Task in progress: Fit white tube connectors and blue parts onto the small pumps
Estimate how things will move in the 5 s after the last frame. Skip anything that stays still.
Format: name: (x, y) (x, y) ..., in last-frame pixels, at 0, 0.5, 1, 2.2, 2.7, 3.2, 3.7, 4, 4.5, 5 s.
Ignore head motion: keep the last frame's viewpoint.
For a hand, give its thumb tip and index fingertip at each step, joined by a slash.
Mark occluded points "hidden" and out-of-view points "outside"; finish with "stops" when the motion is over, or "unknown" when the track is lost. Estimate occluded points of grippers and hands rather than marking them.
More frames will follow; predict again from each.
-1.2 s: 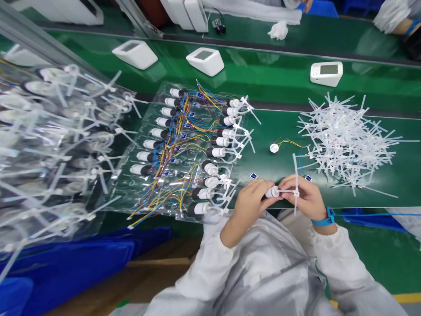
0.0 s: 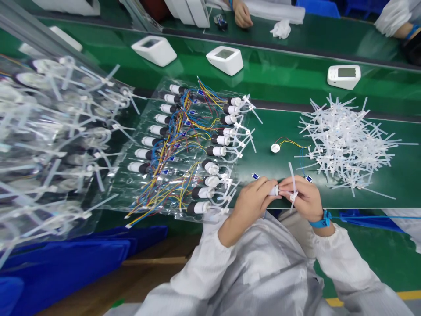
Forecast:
small black and white pump with wires: (274, 190) (275, 186) (272, 187) (286, 192) (287, 190) (286, 179) (292, 183) (291, 173) stops
white tube connector: (293, 196) (298, 184) (292, 184) (303, 185) (305, 185) (304, 181) (313, 189) (307, 181) stops
small blue valve: (255, 176) (255, 176) (255, 176) hidden hidden (256, 172) (273, 183) (275, 176) (275, 180) (286, 196)
left hand: (280, 194)/(277, 188) (282, 192)/(281, 182) (273, 185)/(278, 180) (258, 188)/(271, 188) (261, 190)/(277, 183) (270, 194)/(266, 175) (276, 198)/(277, 179) (280, 198)/(276, 188) (262, 208)/(280, 210) (255, 210)/(268, 190)
right hand: (281, 192)/(277, 194) (292, 189)/(288, 177) (290, 184)/(289, 172) (307, 173)/(298, 179) (311, 171)/(300, 176) (313, 171)/(302, 176) (327, 179)/(313, 184) (316, 173)/(306, 178) (321, 174)/(310, 180) (317, 172)/(307, 177)

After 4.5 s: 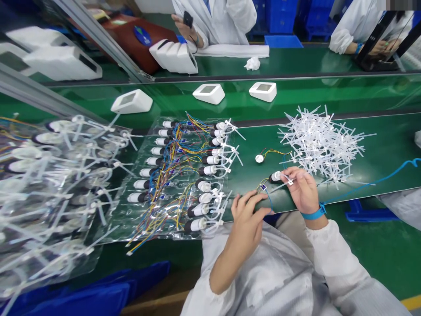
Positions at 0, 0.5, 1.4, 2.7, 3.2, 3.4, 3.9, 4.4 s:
small black and white pump with wires: (276, 176) (275, 177) (271, 182) (265, 183) stops
white tube connector: (289, 182) (288, 180) (281, 185) (275, 196) (273, 194) stops
small blue valve: (263, 187) (276, 200) (266, 198) (263, 200) (260, 199) stops
left hand: (254, 215)/(271, 214) (249, 219)/(258, 197) (267, 201)/(268, 196) (266, 203)/(268, 199) (263, 201)/(265, 197) stops
right hand: (298, 173)/(291, 180) (294, 172)/(289, 178) (282, 181)/(276, 178) (269, 195)/(267, 198) (271, 193)/(265, 197) (272, 192)/(263, 191) (269, 194)/(261, 194) (267, 194)/(261, 196)

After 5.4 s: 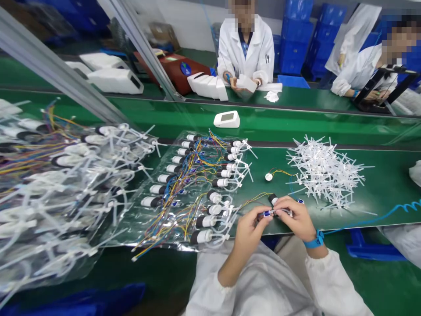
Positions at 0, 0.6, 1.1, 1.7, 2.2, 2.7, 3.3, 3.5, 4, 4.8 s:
white tube connector: (283, 211) (281, 211) (279, 206) (281, 204) (278, 210) hidden hidden hidden (279, 211) (273, 209)

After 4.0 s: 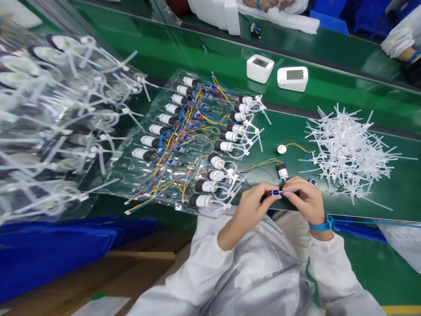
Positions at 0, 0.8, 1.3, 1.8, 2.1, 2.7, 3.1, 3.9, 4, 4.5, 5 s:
small black and white pump with wires: (282, 171) (282, 171) (282, 171) (282, 171) (282, 171) (284, 172) (281, 173) (279, 182) (279, 183) (278, 190) (283, 206)
white tube connector: (289, 190) (282, 187) (283, 184) (286, 187) (287, 190) (297, 186) (291, 187) (289, 181) (290, 182) (300, 186) (296, 179)
small blue valve: (276, 192) (274, 190) (276, 187) (277, 192) (276, 191) (274, 186) (277, 185) hidden hidden hidden (264, 210)
left hand: (279, 195)/(278, 191) (276, 192)/(278, 188) (277, 191)/(279, 184) (278, 194)/(280, 189) (279, 194)/(279, 191) (277, 189)/(279, 185) (276, 186)/(285, 182) (284, 193)/(285, 177) (287, 190)/(284, 179) (281, 188)/(285, 193) (262, 219)/(275, 186)
right hand: (284, 192)/(281, 193) (282, 193)/(276, 186) (282, 190)/(275, 181) (283, 192)/(280, 187) (282, 191)/(279, 193) (299, 180)/(292, 176) (287, 189)/(283, 177) (287, 183)/(284, 172) (288, 185)/(285, 173) (323, 192)/(301, 172) (278, 223)/(270, 195)

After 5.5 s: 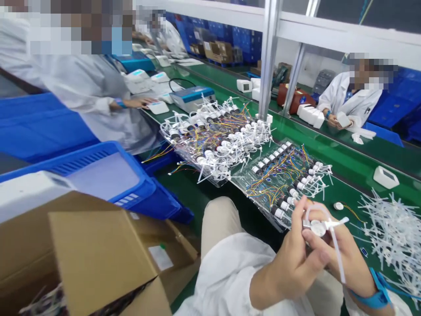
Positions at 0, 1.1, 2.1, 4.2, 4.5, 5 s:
small black and white pump with wires: (317, 229) hidden hidden (242, 181) stops
white tube connector: (329, 224) (243, 172) (246, 168) hidden hidden (238, 177)
small black and white pump with wires: (338, 206) hidden hidden (337, 206) (338, 206) (357, 208)
left hand: (330, 254)/(304, 196) (257, 211)/(248, 190) (233, 178)/(243, 167) unknown
right hand: (303, 231)/(298, 223) (249, 174)/(253, 176) (251, 173)/(252, 174) (329, 203)/(331, 193) (331, 206)/(331, 196) (363, 207)/(346, 203)

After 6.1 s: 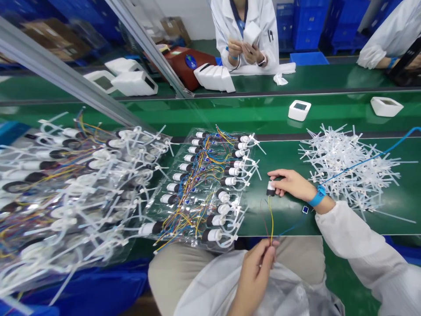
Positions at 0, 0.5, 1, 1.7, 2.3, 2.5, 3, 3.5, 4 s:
small blue valve: (305, 210) (305, 210) (296, 204) (291, 203) (290, 203) (289, 204) (292, 205) (288, 206) (295, 209)
white tube connector: hidden hidden hidden (324, 184) (314, 192) (307, 199) (298, 198) (309, 204) (315, 191)
left hand: (274, 246)/(279, 249) (317, 287)/(331, 289) (292, 211)/(303, 212) (290, 209)/(297, 209) (291, 209)/(297, 207) (290, 208)/(294, 207) (293, 210)/(298, 205) (287, 208)/(290, 204) (284, 207)/(288, 202)
right hand: (269, 185)/(267, 176) (278, 173)/(275, 171) unknown

